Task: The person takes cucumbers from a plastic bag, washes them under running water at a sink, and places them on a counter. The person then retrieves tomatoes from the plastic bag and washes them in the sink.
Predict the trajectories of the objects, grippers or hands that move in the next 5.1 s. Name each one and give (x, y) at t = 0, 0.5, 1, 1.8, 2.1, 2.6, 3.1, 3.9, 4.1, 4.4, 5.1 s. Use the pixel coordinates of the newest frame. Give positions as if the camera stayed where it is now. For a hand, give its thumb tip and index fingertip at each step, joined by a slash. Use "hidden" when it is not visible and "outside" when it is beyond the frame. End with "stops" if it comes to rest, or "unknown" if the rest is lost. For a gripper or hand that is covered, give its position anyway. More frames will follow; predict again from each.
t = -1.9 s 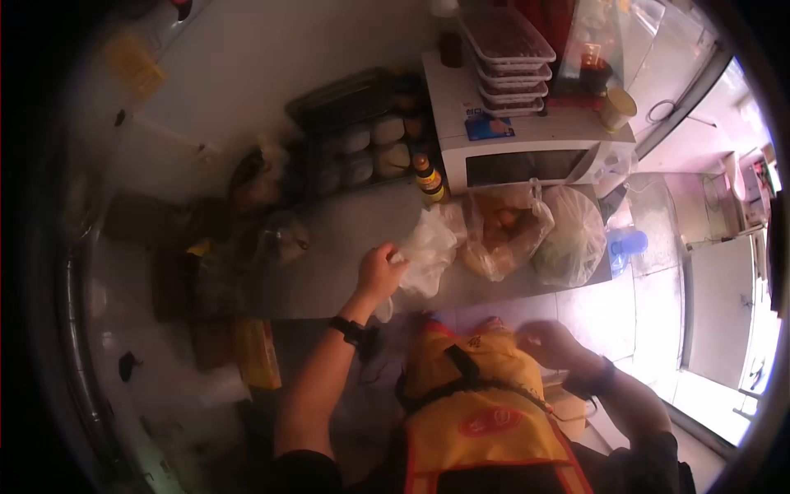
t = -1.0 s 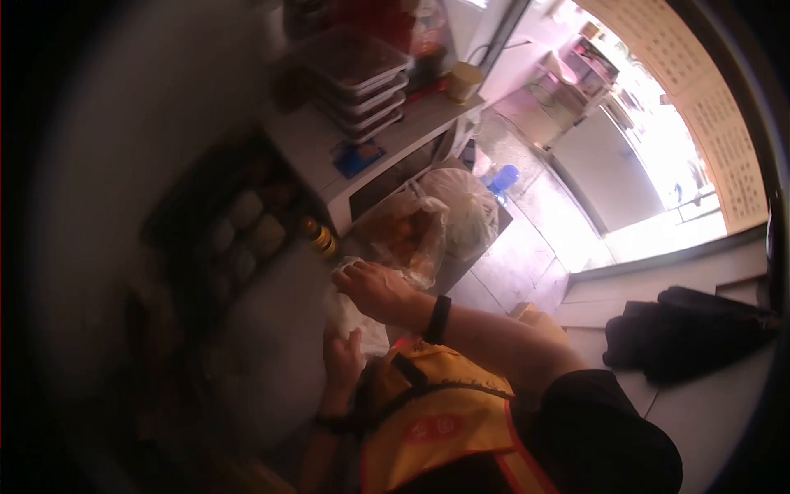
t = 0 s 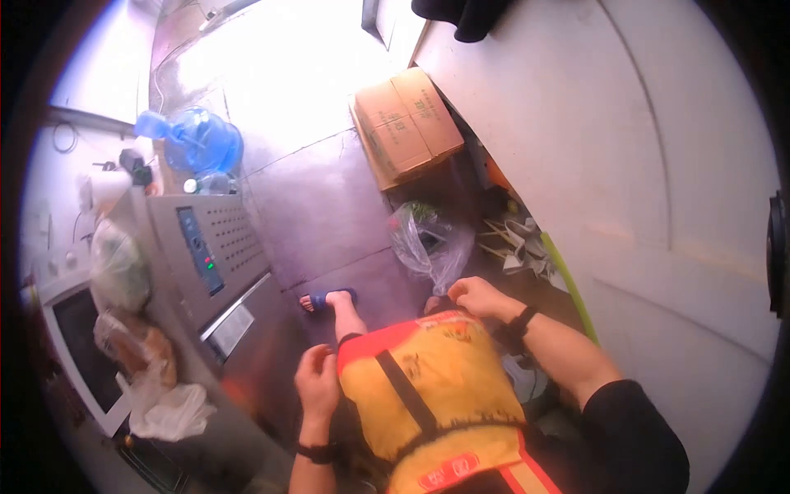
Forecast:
large clear bag of vegetables: (430, 241) (433, 234) (444, 219) (431, 226) (431, 226) (429, 223) (429, 222) (429, 234) stops
small clear plastic bag: hidden hidden (441, 247) (441, 247) (441, 247) (441, 247) (448, 257) (413, 270) (419, 277) (365, 250) (374, 251)
curved green cucumber: hidden hidden hidden hidden hidden hidden hidden hidden hidden (432, 250) (454, 267)
long green cucumber: hidden hidden hidden hidden hidden hidden hidden (380, 264) (373, 257) (370, 262) (363, 275)
left hand: (331, 356)/(328, 349) (427, 257)/(414, 256) (420, 223)/(415, 212) (414, 224)/(411, 211) (417, 221)/(414, 209) (419, 222)/(415, 210) (406, 225)/(400, 216) (422, 261)/(422, 260) (404, 262)/(404, 260) (367, 272)/(370, 272) (354, 263)/(366, 259)
right hand: (458, 300)/(450, 296) (439, 240)/(446, 228) (466, 236)/(466, 226) (462, 265)/(464, 266) (452, 235)/(449, 231) (445, 244)/(440, 240) (452, 252)/(447, 247) (447, 248)/(446, 244) (448, 252)/(450, 244) (444, 260)/(445, 249) (470, 295)/(473, 288)

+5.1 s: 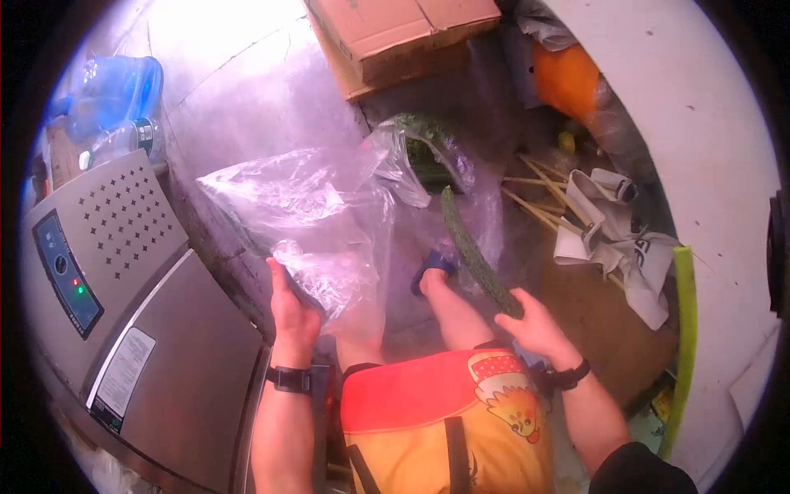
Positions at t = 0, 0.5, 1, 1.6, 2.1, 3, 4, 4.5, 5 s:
small clear plastic bag: (309, 228) (293, 298) hidden outside outside outside outside outside outside
curved green cucumber: (475, 253) (486, 242) hidden hidden outside outside outside outside outside
long green cucumber: (290, 278) (261, 288) hidden outside outside outside outside outside outside
left hand: (268, 259)/(299, 242) (243, 294)/(284, 271) unknown
right hand: (501, 317)/(507, 298) (473, 356)/(489, 329) unknown

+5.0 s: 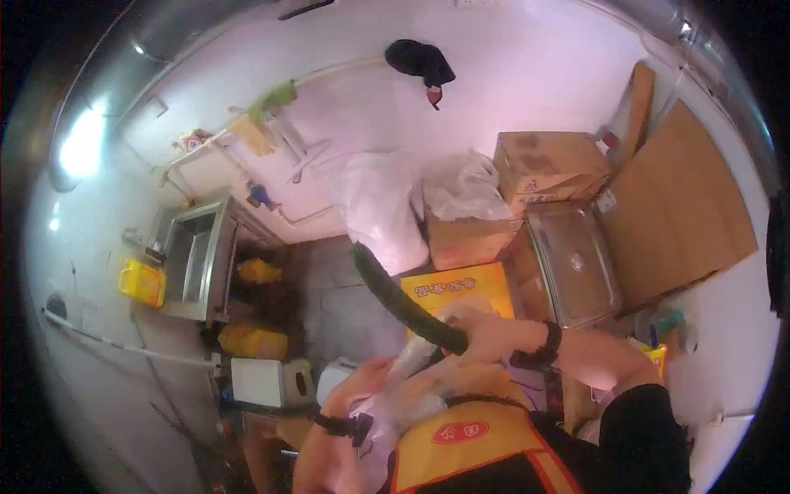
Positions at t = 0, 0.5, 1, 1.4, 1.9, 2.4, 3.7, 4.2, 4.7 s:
small clear plastic bag: (401, 389) (424, 377) (458, 316) (454, 259) (449, 249) (492, 174) hidden hidden hidden
curved green cucumber: (401, 304) (430, 332) (509, 249) (526, 221) (587, 243) (591, 241) (196, 274) (182, 266) (175, 270)
long green cucumber: (410, 358) (457, 322) (497, 288) (513, 246) (549, 254) (552, 246) (192, 284) (181, 272) (173, 274)
left hand: (399, 370)/(408, 365) (437, 357)/(441, 352) (436, 286)/(433, 298) (419, 244)/(419, 254) (421, 245)/(428, 254) (395, 159)/(401, 170) (207, 297)/(200, 298) (185, 282)/(184, 286) (172, 284)/(175, 286)
right hand: (450, 368)/(447, 350) (462, 374)/(458, 361) (538, 286)/(526, 267) (559, 266)/(546, 258) (595, 289)/(590, 280) (593, 289)/(593, 276) (190, 244)/(191, 251) (180, 242)/(184, 251) (177, 246)/(180, 252)

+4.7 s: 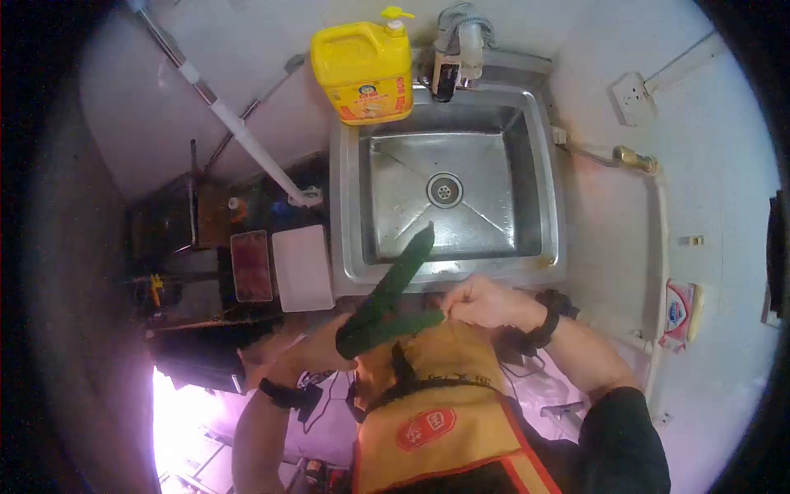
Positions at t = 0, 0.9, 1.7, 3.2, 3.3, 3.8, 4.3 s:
curved green cucumber: (397, 327) (385, 327) (406, 258) (446, 192) (448, 188) (432, 180) (436, 165)
long green cucumber: (391, 287) (407, 294) (399, 228) (408, 200) (390, 209) (381, 167) (392, 164)
left hand: (359, 366)/(364, 320) (337, 339)/(350, 301) (385, 295)/(377, 264) (419, 244)/(409, 241) (406, 262)/(393, 252) (404, 220)/(388, 217) (410, 217)/(392, 209)
right hand: (457, 315)/(443, 315) (468, 278)/(456, 281) (566, 251)/(559, 250) (480, 135)/(476, 139) (496, 128)/(489, 129) (466, 135)/(464, 135) (452, 122)/(454, 126)

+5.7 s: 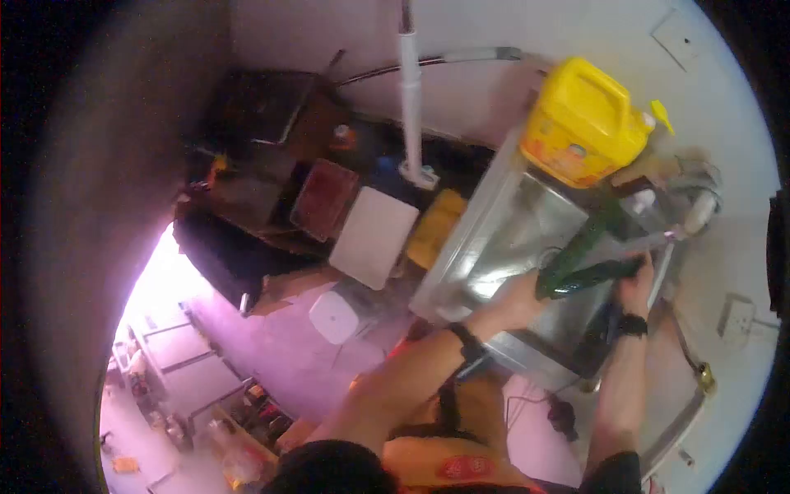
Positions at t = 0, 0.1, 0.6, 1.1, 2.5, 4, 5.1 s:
curved green cucumber: (595, 274) (591, 275) (598, 259) (632, 261) (462, 255) (502, 234) (502, 234)
long green cucumber: (580, 245) (577, 243) (568, 241) (613, 226) (415, 255) (575, 273) (609, 265)
left hand: (548, 301)/(539, 281) (550, 299)/(542, 280) (546, 293)/(534, 272) (583, 279)/(576, 260) (397, 315)/(386, 297) (514, 280)/(513, 275) (554, 268)/(549, 266)
right hand: (637, 246)/(627, 240) (623, 245)/(619, 242) (581, 249)/(576, 252) (618, 246)/(614, 244) (452, 258)/(480, 253) (614, 243)/(611, 246) (598, 247)/(595, 251)

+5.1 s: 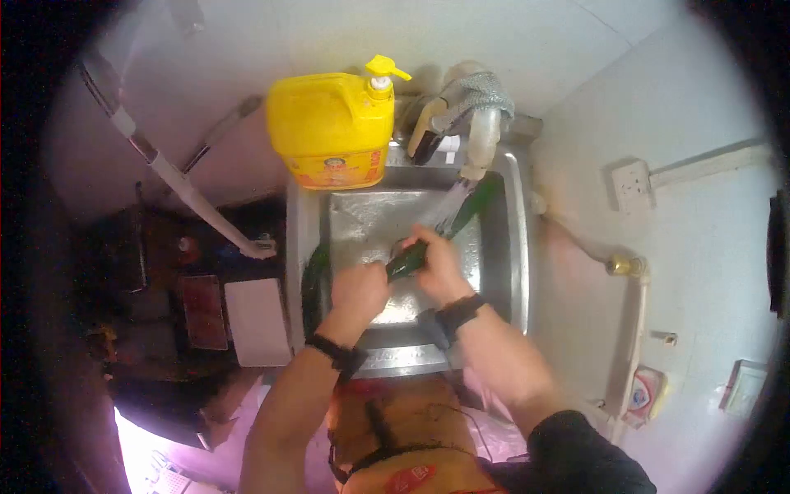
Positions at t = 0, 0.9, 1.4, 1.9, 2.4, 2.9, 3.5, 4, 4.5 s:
curved green cucumber: (312, 284) (312, 284) (312, 284) (330, 303) (382, 330) (285, 441) (248, 480) outside outside
long green cucumber: (438, 237) (407, 287) (412, 245) (392, 313) (374, 298) (289, 446) (262, 493) outside outside
left hand: (382, 279)/(378, 278) (362, 343)/(350, 339) (382, 323)/(379, 317) (359, 333)/(348, 330) (382, 418)/(370, 379) outside outside outside outside
right hand: (418, 228)/(418, 234) (456, 196)/(450, 198) (385, 269)/(386, 273) (393, 314)/(380, 321) (401, 341)/(380, 307) (364, 354)/(354, 338) outside/(262, 489) outside outside

